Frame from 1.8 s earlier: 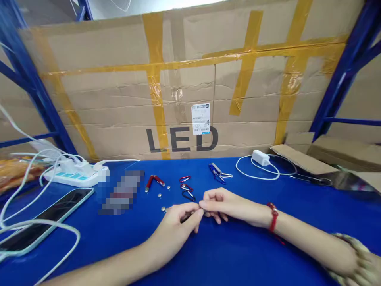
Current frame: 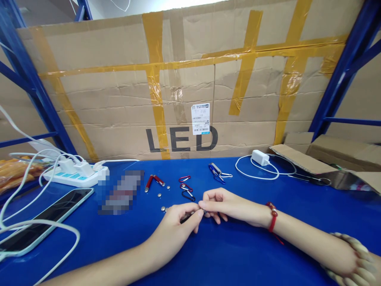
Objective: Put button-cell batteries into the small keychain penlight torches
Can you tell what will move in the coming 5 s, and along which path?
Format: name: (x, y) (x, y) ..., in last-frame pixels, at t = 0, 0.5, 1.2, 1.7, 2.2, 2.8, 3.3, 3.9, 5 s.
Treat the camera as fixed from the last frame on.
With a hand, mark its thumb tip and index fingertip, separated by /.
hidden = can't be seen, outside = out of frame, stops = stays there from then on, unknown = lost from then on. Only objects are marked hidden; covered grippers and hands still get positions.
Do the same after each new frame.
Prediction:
black keychain penlight body: (186, 216) (186, 216) (186, 217) (188, 219) (188, 220) (190, 221) (191, 223) (191, 223) (195, 231)
silver button-cell battery: hidden hidden hidden hidden (208, 214) (209, 214) (210, 215) (210, 216) (237, 252)
left hand: (206, 207)/(200, 229) (206, 208)/(200, 230) (206, 208)/(199, 230) (206, 211)/(200, 231) (207, 213)/(203, 232) (207, 215)/(213, 228) (208, 220)/(215, 229) (208, 220)/(215, 228) (211, 229)/(218, 238)
right hand: (198, 204)/(208, 213) (198, 204)/(209, 213) (199, 204)/(209, 214) (199, 204)/(210, 214) (198, 203)/(210, 215) (198, 203)/(209, 215) (197, 205)/(208, 217) (197, 205)/(208, 218) (197, 210)/(209, 222)

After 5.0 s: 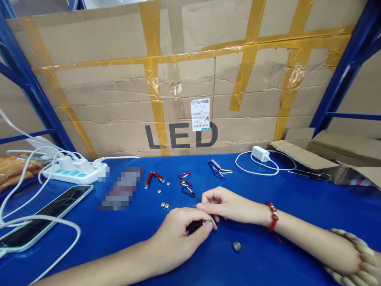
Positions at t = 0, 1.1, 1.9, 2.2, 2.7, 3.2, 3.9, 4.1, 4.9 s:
black keychain penlight body: (195, 226) (190, 198) (191, 198) (191, 199) (192, 199) (192, 199) (193, 200) (194, 199) (188, 206)
silver button-cell battery: (236, 246) hidden hidden hidden (198, 205) (197, 206) (197, 207) (197, 206) (201, 189)
left hand: (211, 224)/(218, 233) (194, 189)/(200, 200) (195, 190)/(199, 202) (192, 191)/(198, 205) (194, 191)/(194, 210) (194, 191)/(197, 209) (199, 192)/(197, 209) (197, 192)/(196, 211) (203, 199)/(208, 206)
right hand: (197, 206)/(208, 218) (210, 253)/(223, 237) (194, 208)/(208, 211) (198, 211)/(204, 210) (198, 211)/(197, 206) (196, 210)/(199, 206) (197, 212)/(196, 208) (197, 210)/(199, 207) (198, 190)/(195, 186)

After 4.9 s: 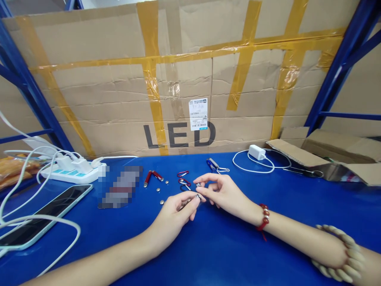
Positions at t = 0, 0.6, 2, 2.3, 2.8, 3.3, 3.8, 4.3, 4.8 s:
silver button-cell battery: (199, 186) (202, 194) (199, 196) hidden hidden hidden hidden hidden hidden
left hand: (201, 196)/(206, 203) (204, 199)/(207, 203) (203, 198)/(206, 200) (202, 197)/(206, 202) (203, 197)/(205, 203) (202, 197)/(204, 207) (203, 197)/(203, 210) (201, 198)/(201, 211) (201, 198)/(199, 211)
right hand: (196, 188)/(193, 184) (201, 189)/(193, 172) (199, 198)/(199, 193) (198, 197)/(198, 194) (197, 198)/(198, 195) (197, 196)/(197, 196) stops

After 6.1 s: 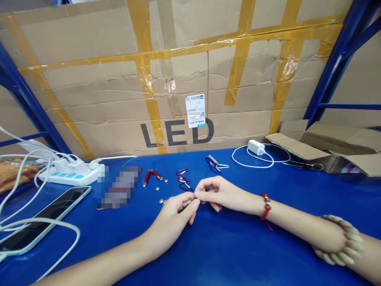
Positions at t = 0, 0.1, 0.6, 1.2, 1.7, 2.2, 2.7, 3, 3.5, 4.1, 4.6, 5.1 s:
black keychain penlight body: (184, 206) (184, 206) (184, 206) (185, 209) (194, 218) (193, 218) (185, 197) (184, 198) (186, 198) (185, 201) (188, 199) (189, 201)
left hand: (203, 197)/(202, 212) (203, 197)/(203, 212) (202, 197)/(200, 214) (204, 201)/(208, 213) (209, 218)/(214, 221) (209, 216)/(212, 221) (190, 184)/(193, 197) (189, 183)/(193, 194) (190, 184)/(196, 199) (191, 185)/(196, 202) (192, 185)/(196, 200) (193, 186)/(197, 204)
right hand: (195, 197)/(197, 200) (194, 197)/(197, 201) (194, 196)/(197, 201) (194, 197)/(199, 203) (193, 208)/(208, 212) (193, 207)/(208, 212) (194, 207)/(202, 208) (193, 225)/(201, 219) (190, 230)/(201, 222) (192, 211)/(196, 209) (193, 208)/(195, 206) (195, 207)/(194, 209)

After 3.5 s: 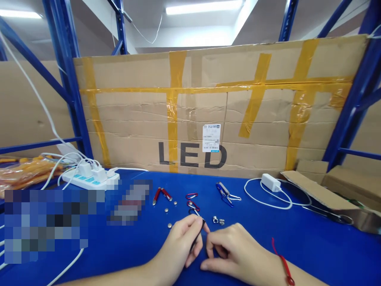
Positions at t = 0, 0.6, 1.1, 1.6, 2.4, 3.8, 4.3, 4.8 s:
black keychain penlight body: (199, 228) (200, 231) (202, 230) (203, 232) (202, 233) (210, 234) (212, 238) (204, 258)
left hand: (206, 214)/(209, 231) (207, 215)/(209, 235) (209, 215)/(209, 233) (208, 216)/(209, 237) (208, 218)/(206, 238) (213, 226)/(211, 248) (214, 228)/(211, 251) (222, 255)/(222, 274)
right hand: (201, 267)/(212, 260) (203, 244)/(207, 243) (204, 241)/(205, 239) (206, 240)/(205, 242) (209, 238)/(207, 240) (210, 237)/(208, 241) (210, 239)/(210, 244) (211, 248)/(203, 246)

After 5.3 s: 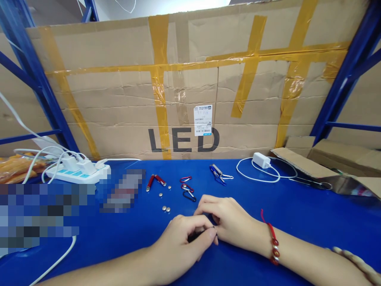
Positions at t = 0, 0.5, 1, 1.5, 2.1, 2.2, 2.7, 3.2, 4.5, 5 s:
black keychain penlight body: (197, 234) (197, 234) (199, 240) (200, 243) (204, 250) (203, 250) (206, 254) (223, 274) (191, 204) (191, 200)
silver button-cell battery: hidden hidden hidden hidden (216, 247) (216, 248) (218, 253) (231, 278) outside outside
left hand: (215, 228)/(215, 245) (216, 228)/(216, 246) (216, 235)/(217, 253) (215, 241)/(217, 255) (218, 253)/(219, 259) (219, 252)/(218, 258) (219, 258)/(218, 263) (230, 283)/(231, 285) (198, 192)/(197, 201) (194, 191)/(198, 197)
right hand: (204, 225)/(196, 222) (204, 226)/(197, 223) (202, 224)/(195, 222) (199, 223)/(195, 222) (199, 222)/(195, 221) (199, 222)/(195, 221) (199, 222)/(194, 220) (199, 224)/(194, 220) (201, 201)/(201, 199) (207, 213)/(204, 210)

